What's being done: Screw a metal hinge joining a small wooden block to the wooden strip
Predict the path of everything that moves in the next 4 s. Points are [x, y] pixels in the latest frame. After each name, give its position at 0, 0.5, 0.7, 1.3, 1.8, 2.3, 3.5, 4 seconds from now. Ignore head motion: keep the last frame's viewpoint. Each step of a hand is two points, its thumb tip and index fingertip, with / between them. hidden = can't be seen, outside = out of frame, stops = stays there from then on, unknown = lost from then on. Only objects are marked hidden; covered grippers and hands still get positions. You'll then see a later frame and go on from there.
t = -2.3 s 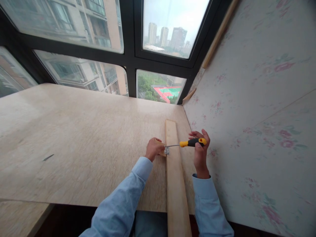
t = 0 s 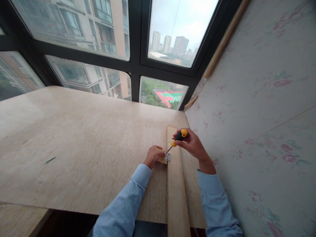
yellow and black screwdriver: [178, 139] [180, 140] [180, 141] [178, 141] [179, 141] [180, 142] [186, 138] [187, 151]
right hand: [176, 142]/[178, 133] [181, 142]/[182, 126] [175, 141]/[180, 130] [175, 143]/[180, 128] [177, 141]/[186, 123] [177, 142]/[182, 137] [187, 135]/[190, 128] [181, 142]/[184, 141]

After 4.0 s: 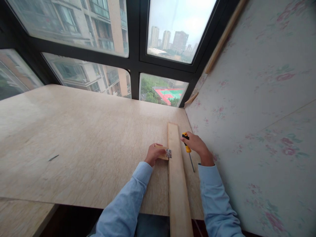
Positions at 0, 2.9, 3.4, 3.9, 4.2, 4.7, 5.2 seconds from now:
long metal screw: [54, 157] hidden hidden [147, 150] [164, 147] [170, 150] [172, 152]
right hand: [182, 138]/[184, 138] [49, 163]/[52, 166] [77, 162]/[76, 163] [156, 151]/[155, 150] [167, 150]/[168, 151] [171, 150]/[172, 150] [173, 150]/[173, 150]

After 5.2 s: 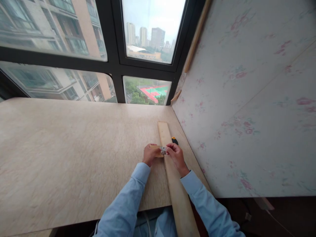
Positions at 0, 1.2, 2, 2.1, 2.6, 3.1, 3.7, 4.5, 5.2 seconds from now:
yellow and black screwdriver: [175, 142] [175, 142] [175, 142] [175, 142] [177, 148] [183, 140] [178, 140] stops
right hand: [167, 147]/[167, 147] [163, 152]/[162, 154] [166, 150]/[166, 151] [172, 147]/[171, 146] [176, 149]/[177, 151] [183, 143]/[183, 137] [176, 143]/[176, 139] [173, 146]/[177, 141] [173, 142]/[176, 136]

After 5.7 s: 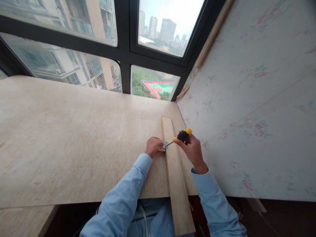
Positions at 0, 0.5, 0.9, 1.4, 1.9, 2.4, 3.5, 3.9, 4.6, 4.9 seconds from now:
right hand: [175, 139]/[179, 133] [181, 137]/[185, 124] [182, 135]/[190, 120] [181, 136]/[188, 122] [183, 136]/[191, 121] [183, 135]/[185, 120] [181, 138]/[182, 125] [180, 139]/[185, 123] [176, 139]/[180, 129] [180, 137]/[184, 124]

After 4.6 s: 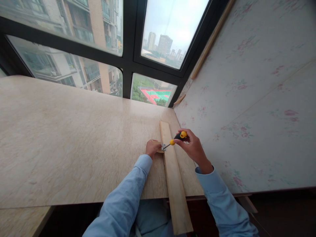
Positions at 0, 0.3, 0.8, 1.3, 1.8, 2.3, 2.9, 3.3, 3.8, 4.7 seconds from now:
right hand: [175, 139]/[178, 131] [179, 137]/[182, 126] [180, 139]/[181, 130] [178, 140]/[181, 130] [178, 138]/[181, 130] [180, 143]/[186, 126] [179, 140]/[183, 129] [179, 138]/[183, 128] [180, 137]/[184, 129] [178, 138]/[182, 132]

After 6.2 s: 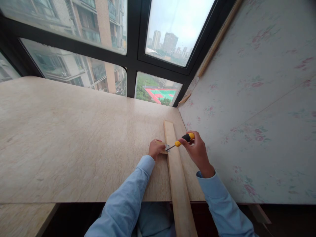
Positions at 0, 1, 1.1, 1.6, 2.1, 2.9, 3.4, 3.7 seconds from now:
right hand: [181, 139]/[186, 133] [183, 140]/[189, 129] [185, 141]/[190, 127] [184, 141]/[189, 130] [185, 139]/[189, 133] [182, 142]/[188, 135] [182, 140]/[187, 132] [183, 141]/[189, 130]

